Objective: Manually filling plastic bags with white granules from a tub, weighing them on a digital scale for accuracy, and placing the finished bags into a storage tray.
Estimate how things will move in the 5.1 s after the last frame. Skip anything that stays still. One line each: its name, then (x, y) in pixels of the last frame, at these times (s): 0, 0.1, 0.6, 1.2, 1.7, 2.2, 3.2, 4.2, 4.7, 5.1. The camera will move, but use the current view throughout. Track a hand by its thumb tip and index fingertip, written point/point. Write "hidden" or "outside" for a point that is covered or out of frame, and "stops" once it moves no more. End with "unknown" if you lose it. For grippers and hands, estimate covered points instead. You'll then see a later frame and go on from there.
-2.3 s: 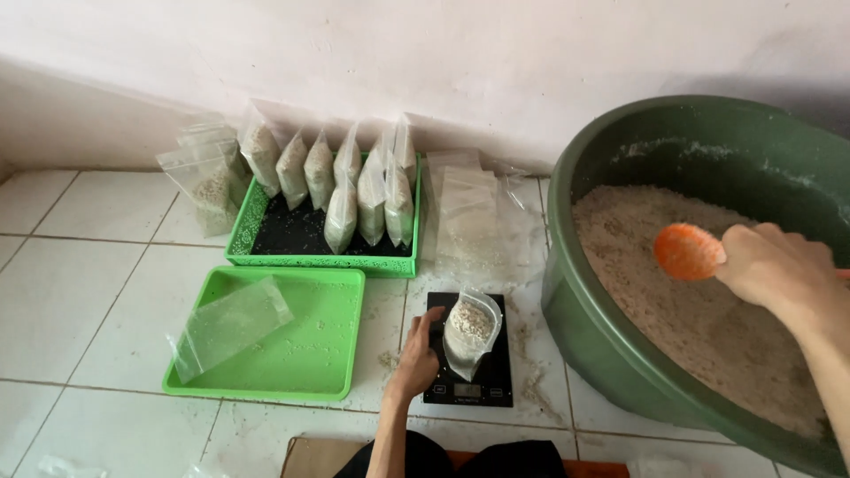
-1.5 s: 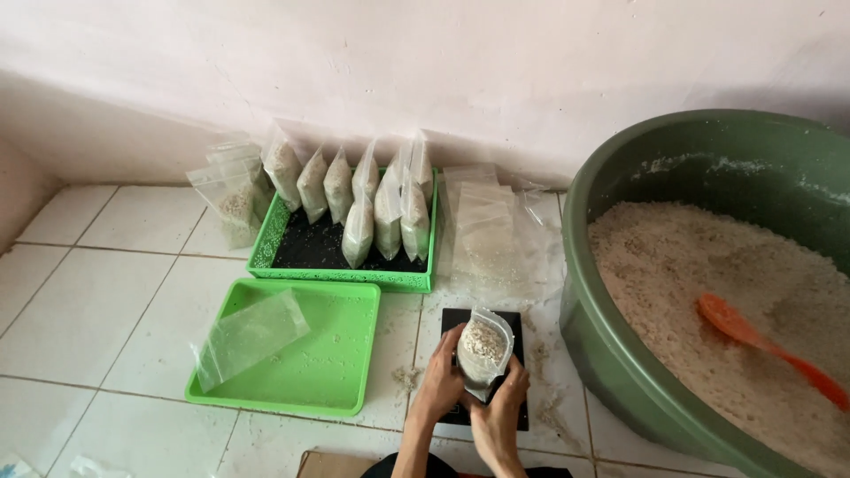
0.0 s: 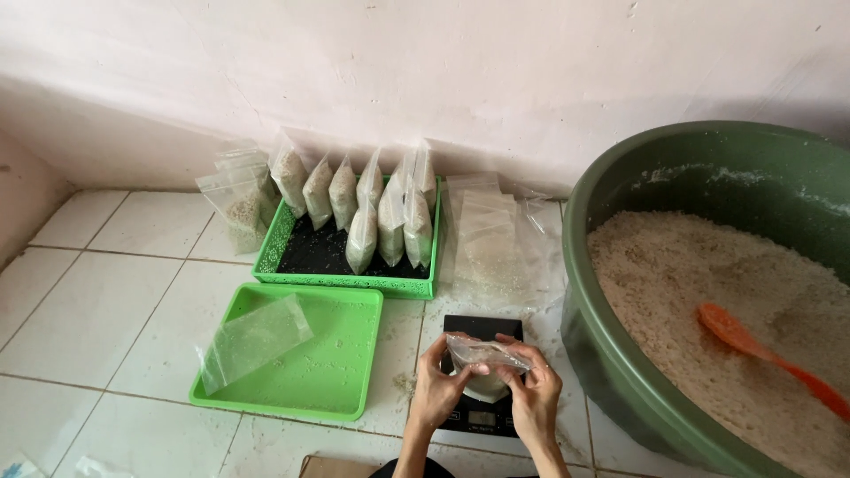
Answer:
left hand: (487, 369)/(474, 345) (489, 368)/(475, 346) (481, 377)/(474, 341) (480, 380)/(471, 339) (484, 377)/(473, 337) (478, 366)/(468, 342) (459, 356)/(457, 348) (488, 379)/(479, 355) (487, 374)/(481, 365) (463, 375)/(478, 361)
right hand: (494, 371)/(501, 353) (498, 369)/(501, 359) (497, 380)/(506, 353) (482, 370)/(482, 375) (515, 367)/(482, 347) (502, 371)/(499, 363) (511, 366)/(515, 355) (498, 373)/(501, 362) (511, 377)/(501, 372) (514, 381)/(501, 368)

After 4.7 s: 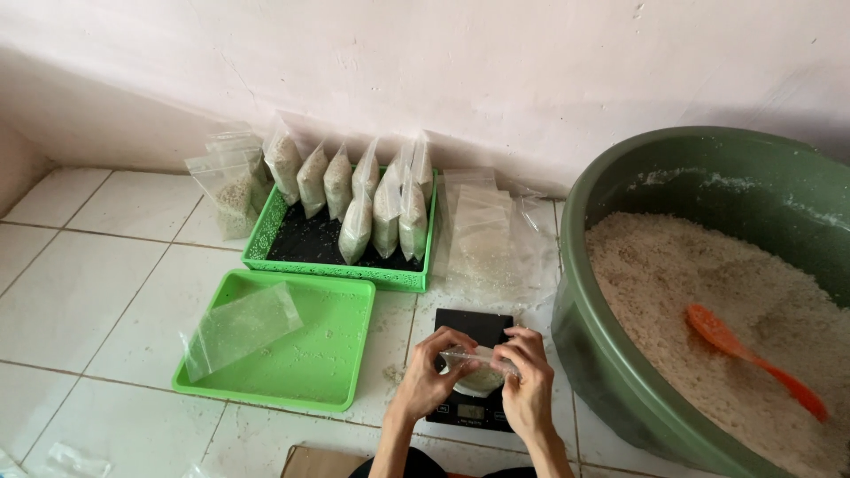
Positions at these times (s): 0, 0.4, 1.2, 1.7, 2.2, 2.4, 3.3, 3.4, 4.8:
zip bag filled with white granules: (477, 370) (477, 371) (477, 369) (480, 370) (473, 371) (470, 374) (459, 338) (454, 326) (209, 249)
left hand: (479, 366)/(473, 357) (455, 366)/(470, 354) (452, 355)/(458, 352) (460, 364)/(464, 361) (453, 371)/(470, 363) (456, 376)/(470, 365) (476, 358)/(452, 336) (460, 340)/(430, 314) (197, 268)/(227, 244)
right hand: (501, 370)/(492, 365) (505, 374)/(492, 361) (513, 371)/(504, 355) (500, 374)/(493, 362) (494, 382)/(482, 364) (494, 378)/(483, 368) (513, 396)/(513, 371) (512, 393)/(511, 370) (474, 386)/(460, 378)

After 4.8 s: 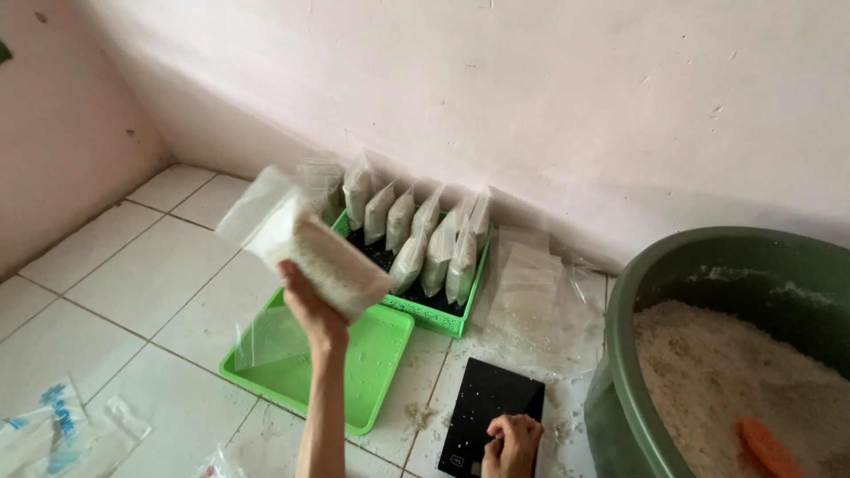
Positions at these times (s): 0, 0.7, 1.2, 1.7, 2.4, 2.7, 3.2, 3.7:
zip bag filled with white granules: (312, 252) (345, 228) (390, 227) (400, 240) stops
empty clear zip bag: (523, 300) (523, 300) (523, 300) (523, 300) (546, 339) (518, 391) (514, 393) (532, 410)
left hand: (289, 265)/(315, 250) (360, 234)/(331, 231) (394, 247)/(376, 238) (510, 337)/(504, 328) (500, 382)/(504, 349) (504, 426)/(503, 362) (543, 442)/(511, 327) (525, 448)/(550, 383)

